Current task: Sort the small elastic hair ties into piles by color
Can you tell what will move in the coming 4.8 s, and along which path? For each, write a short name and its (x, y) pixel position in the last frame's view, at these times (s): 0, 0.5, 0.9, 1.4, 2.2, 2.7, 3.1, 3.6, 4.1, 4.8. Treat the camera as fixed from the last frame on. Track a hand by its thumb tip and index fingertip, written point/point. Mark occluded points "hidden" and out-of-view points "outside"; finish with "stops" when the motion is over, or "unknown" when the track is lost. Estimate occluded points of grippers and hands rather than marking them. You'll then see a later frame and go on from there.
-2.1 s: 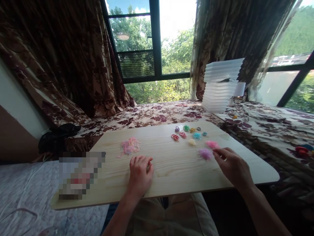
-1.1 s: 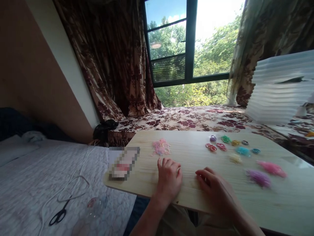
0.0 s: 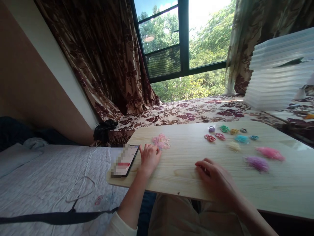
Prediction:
small light blue hair tie: hidden hidden (158, 153) (158, 153) (158, 153) (158, 151) (161, 158) (161, 158) (161, 159) (192, 163)
left hand: (159, 150)/(159, 153) (153, 150)/(155, 154) (152, 150)/(154, 153) (154, 151)/(156, 155) (154, 149)/(157, 151) (156, 146)/(159, 147) (156, 148)/(161, 150) (156, 152)/(159, 155) (157, 157)/(160, 162) (189, 162)/(192, 166)

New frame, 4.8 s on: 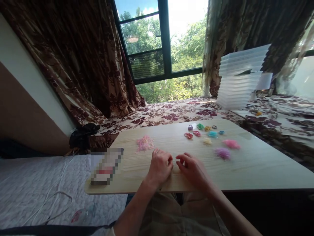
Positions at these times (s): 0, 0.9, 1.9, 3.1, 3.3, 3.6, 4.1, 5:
small light blue hair tie: (174, 160) (219, 135) hidden hidden hidden hidden hidden hidden
small purple hair tie: hidden hidden hidden hidden (144, 157) (144, 155) (164, 155) (169, 152)
left hand: (170, 160)/(173, 163) (163, 161)/(166, 158) (162, 161)/(164, 158) (140, 157)/(143, 157) (142, 157)/(144, 160) (142, 157)/(143, 161) (162, 156)/(164, 158) (166, 155)/(169, 156)
right hand: (179, 161)/(175, 161) (218, 135)/(219, 133) (179, 159)/(177, 162) (179, 159)/(178, 163) (180, 159)/(179, 164) (179, 160)/(177, 163) (170, 150)/(167, 152) (171, 150)/(170, 155)

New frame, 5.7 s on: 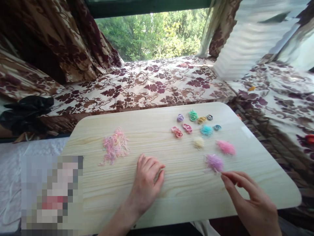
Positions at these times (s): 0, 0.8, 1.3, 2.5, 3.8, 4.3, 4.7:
small pink hair tie: hidden hidden hidden (126, 154) (134, 162) (141, 164) (154, 162)
left hand: (161, 169)/(165, 170) (154, 166)/(159, 167) (125, 163)/(130, 154) (123, 162)/(129, 154) (129, 160)/(132, 162) (139, 163)/(142, 165) (141, 162)/(146, 161)
right hand: (224, 177)/(222, 175) (188, 170)/(186, 162) (149, 165)/(147, 163) (150, 165)/(148, 164) (151, 164)/(148, 164) (151, 166)/(148, 162) (157, 164)/(154, 165)

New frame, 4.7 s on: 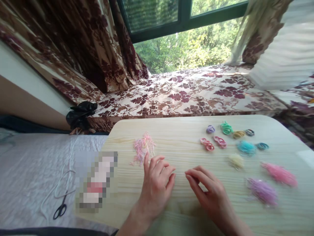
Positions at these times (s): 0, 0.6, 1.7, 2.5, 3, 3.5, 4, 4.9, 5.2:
small pink hair tie: (185, 173) (293, 174) hidden hidden hidden hidden hidden hidden hidden
small pale yellow hair tie: hidden hidden (149, 163) (157, 165) (213, 156) (237, 157) hidden hidden hidden
left hand: (171, 170)/(176, 170) (169, 169)/(172, 167) (143, 167)/(149, 164) (143, 164)/(149, 160) (151, 165)/(155, 161) (147, 164)/(151, 160) (147, 165)/(153, 159) (152, 168)/(156, 167) (155, 168)/(157, 171)
right hand: (188, 175)/(184, 176) (301, 175)/(293, 174) (164, 170)/(160, 171) (159, 163)/(159, 170) (216, 157)/(215, 161) (233, 158)/(235, 157) (175, 169)/(173, 171) stops

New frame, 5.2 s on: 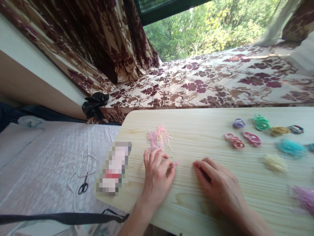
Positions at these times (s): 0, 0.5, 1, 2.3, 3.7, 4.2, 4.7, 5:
small purple hair tie: (177, 163) (184, 168) (185, 166) (234, 169) outside outside hidden hidden
small pink hair tie: hidden hidden hidden (192, 165) (210, 175) (214, 178) stops
left hand: (173, 162)/(175, 166) (176, 164)/(180, 169) (179, 166)/(184, 172) (186, 165)/(194, 168) (205, 174)/(214, 176) (209, 177)/(217, 178) (210, 176)/(219, 178) (211, 176)/(221, 173)
right hand: (197, 165)/(194, 166) (198, 166)/(194, 167) (196, 171)/(192, 168) (240, 170)/(235, 173) outside outside outside outside

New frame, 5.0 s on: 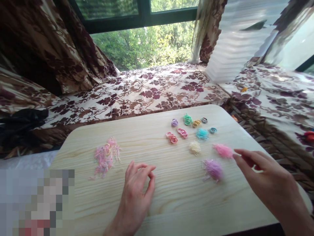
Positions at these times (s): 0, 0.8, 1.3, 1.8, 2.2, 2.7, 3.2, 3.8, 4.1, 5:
small pink hair tie: (155, 175) (172, 180) (235, 153) hidden hidden hidden hidden hidden hidden hidden
small pale yellow hair tie: hidden hidden hidden hidden hidden (117, 165) (129, 173) (143, 174) (169, 163) hidden
left hand: (151, 174)/(158, 169) (158, 180)/(164, 166) (148, 178)/(153, 167) (124, 179)/(130, 176) (105, 183)/(113, 177) (114, 167)/(118, 169) (125, 173)/(128, 176) (137, 176)/(141, 179) (129, 174)/(135, 171) (116, 173)/(122, 171)
right hand: (234, 155)/(232, 151) (176, 180)/(173, 188) (237, 153)/(235, 154) (184, 178)/(182, 170) (139, 178)/(137, 177) (140, 175)/(140, 178) (141, 174)/(139, 175) (147, 174)/(145, 177) (171, 163)/(170, 166) (161, 163)/(162, 159)

